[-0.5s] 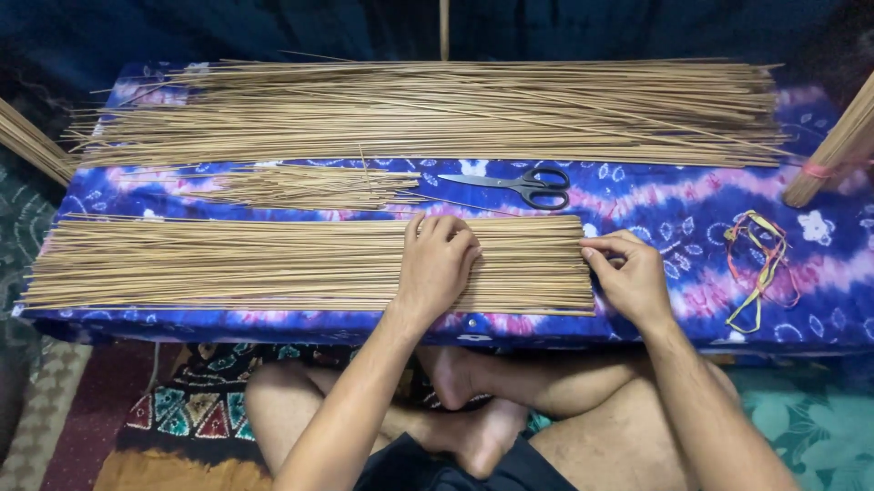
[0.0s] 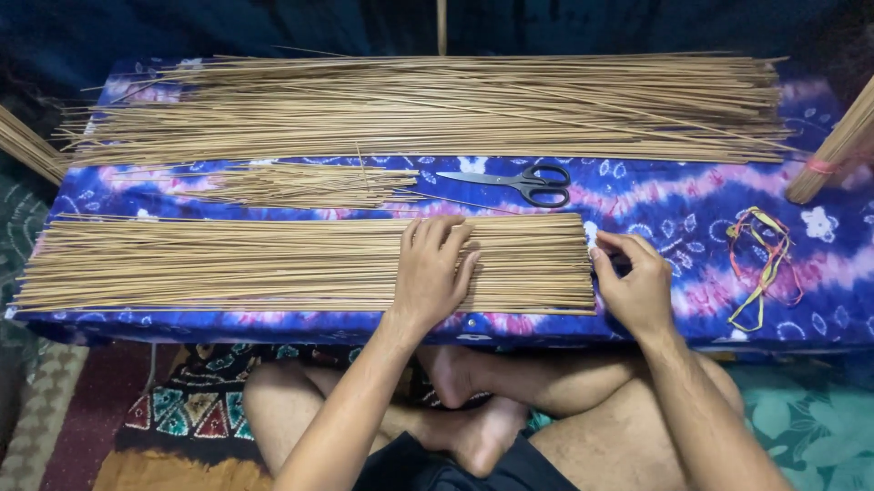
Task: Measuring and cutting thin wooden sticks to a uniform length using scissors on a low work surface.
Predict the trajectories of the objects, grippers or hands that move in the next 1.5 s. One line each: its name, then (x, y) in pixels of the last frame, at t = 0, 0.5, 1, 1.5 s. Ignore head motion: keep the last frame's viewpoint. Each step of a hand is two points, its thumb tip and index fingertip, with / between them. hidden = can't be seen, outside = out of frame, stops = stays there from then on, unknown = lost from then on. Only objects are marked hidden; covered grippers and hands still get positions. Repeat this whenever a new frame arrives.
left hand: (478, 253)/(473, 229) (469, 272)/(454, 232) (471, 273)/(455, 232) (426, 227)/(416, 200)
right hand: (595, 253)/(596, 234) (560, 283)/(599, 240) (563, 272)/(603, 225) (534, 247)/(563, 200)

